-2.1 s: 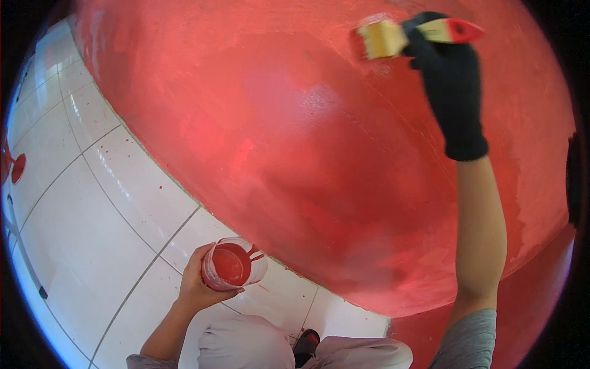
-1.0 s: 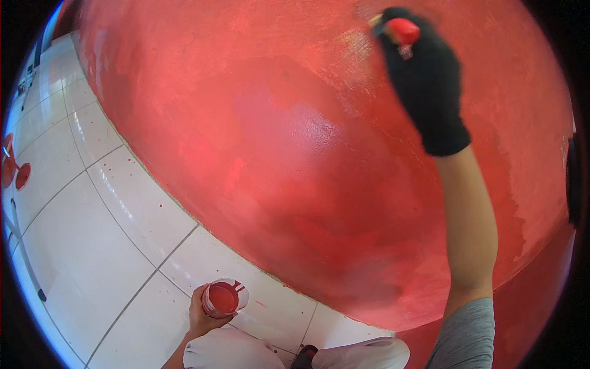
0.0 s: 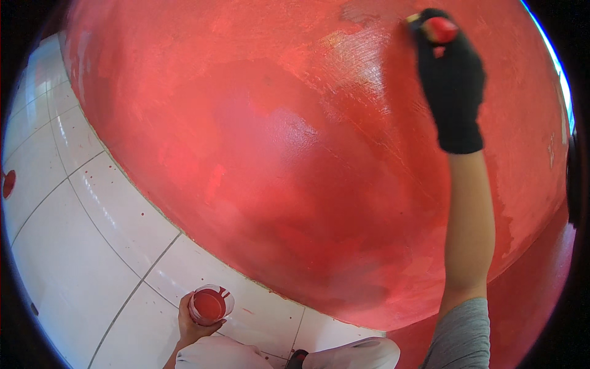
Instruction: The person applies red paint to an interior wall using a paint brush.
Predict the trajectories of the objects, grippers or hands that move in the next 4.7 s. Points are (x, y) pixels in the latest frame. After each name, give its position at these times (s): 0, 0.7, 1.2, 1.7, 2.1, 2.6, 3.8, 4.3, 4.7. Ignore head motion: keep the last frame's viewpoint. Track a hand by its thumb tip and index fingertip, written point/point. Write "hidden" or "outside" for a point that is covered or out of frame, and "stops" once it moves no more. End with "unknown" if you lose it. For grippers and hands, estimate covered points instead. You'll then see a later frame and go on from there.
paint brush with yellow and red handle: (430, 28) (356, 8) (354, 16) (320, 49) (332, 21) (301, 23) (303, 33) (325, 59) (292, 79)
clear plastic cup of red paint: (211, 304) (211, 305) (213, 305) (213, 307) (214, 306) (212, 307) (210, 312) (196, 332) (187, 347)
left hand: (226, 324)/(193, 295) (224, 324)/(192, 293) (226, 324)/(196, 295) (226, 327)/(196, 297) (226, 323)/(197, 295) (225, 325)/(196, 296) (224, 331)/(192, 301) (212, 351)/(177, 321) (205, 367)/(167, 336)
right hand: (408, 39)/(414, 29) (338, 18)/(351, 20) (345, 23)/(351, 17) (319, 38)/(327, 39) (312, 34)/(318, 25) (307, 14)/(317, 20) (298, 32)/(306, 33) (302, 79)/(311, 72) (270, 98)/(279, 81)

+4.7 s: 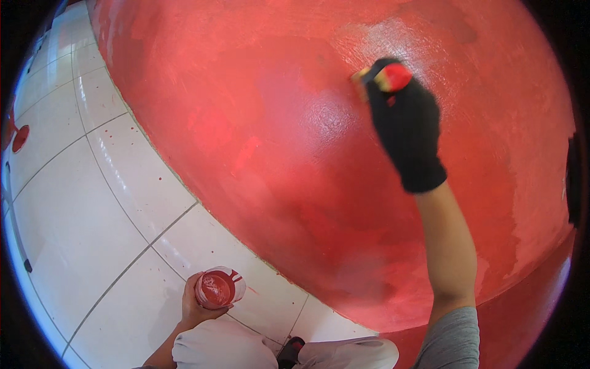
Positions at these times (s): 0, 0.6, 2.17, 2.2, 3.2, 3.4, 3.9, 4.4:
paint brush with yellow and red handle: (381, 78) outside outside outside outside outside hidden hidden
clear plastic cup of red paint: (219, 288) (199, 307) hidden hidden hidden hidden hidden hidden
left hand: (232, 309)/(201, 275) (214, 329)/(181, 293) outside/(84, 355) unknown
right hand: (368, 85)/(374, 78) outside outside outside outside outside unknown

